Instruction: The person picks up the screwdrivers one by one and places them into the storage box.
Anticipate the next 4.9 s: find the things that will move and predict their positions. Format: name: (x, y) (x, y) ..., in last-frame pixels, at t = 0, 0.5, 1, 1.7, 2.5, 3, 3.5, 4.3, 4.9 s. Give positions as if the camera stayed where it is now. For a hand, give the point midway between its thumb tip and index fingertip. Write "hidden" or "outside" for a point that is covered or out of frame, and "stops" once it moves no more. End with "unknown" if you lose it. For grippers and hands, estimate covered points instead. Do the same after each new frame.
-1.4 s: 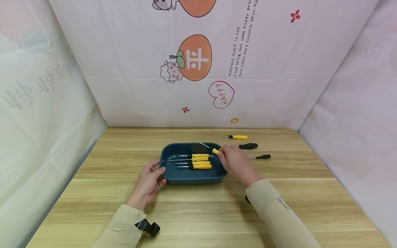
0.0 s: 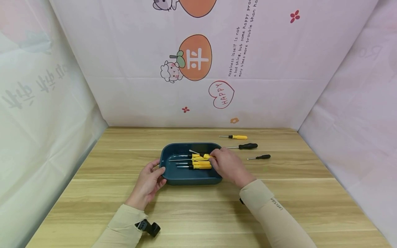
yellow-handled screwdriver: (205, 156) (203, 157) (200, 159) (196, 163) (193, 168) stops
right hand: (214, 159) (212, 160) (209, 162) (204, 165) (202, 169) stops

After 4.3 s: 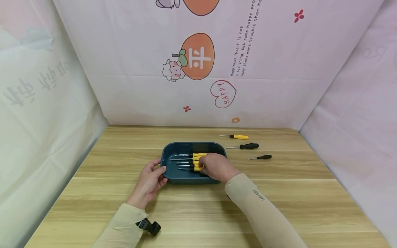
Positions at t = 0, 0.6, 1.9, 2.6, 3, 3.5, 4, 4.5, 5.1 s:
right hand: (204, 170) (205, 170) (204, 170) (202, 165) (201, 159) (202, 155) (204, 149) (212, 144) (225, 135)

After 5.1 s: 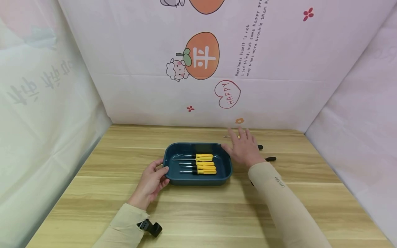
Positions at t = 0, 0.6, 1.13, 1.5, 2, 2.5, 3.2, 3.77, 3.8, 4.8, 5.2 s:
yellow-handled screwdriver: (238, 137) (238, 137) (238, 137) (238, 137) (237, 137) (234, 140) (234, 138) (231, 134) (230, 134) (220, 130) (217, 133)
right hand: (229, 136) (237, 134) (240, 134) (240, 135) (240, 137) (241, 141) (242, 143) (237, 137) (236, 137) (226, 134) (222, 136)

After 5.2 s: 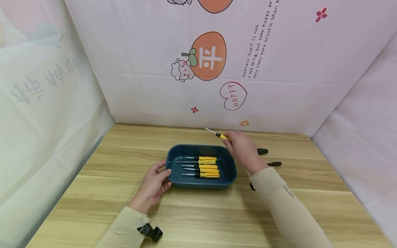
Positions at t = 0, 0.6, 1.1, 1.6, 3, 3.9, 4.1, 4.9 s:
yellow-handled screwdriver: (221, 136) (217, 141) (213, 145) (211, 149) (203, 164) (200, 173) (200, 174) (200, 176)
right hand: (227, 139) (223, 143) (219, 148) (217, 153) (210, 167) (206, 175) stops

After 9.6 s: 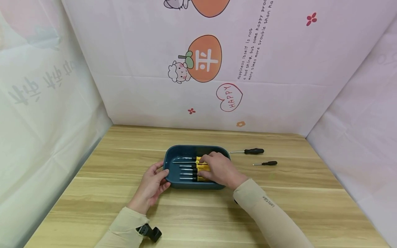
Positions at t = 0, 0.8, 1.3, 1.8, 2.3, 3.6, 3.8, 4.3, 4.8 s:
right hand: (203, 169) (204, 160) (206, 156) (211, 152) (217, 149) (243, 142) (245, 142) (248, 143) (250, 146)

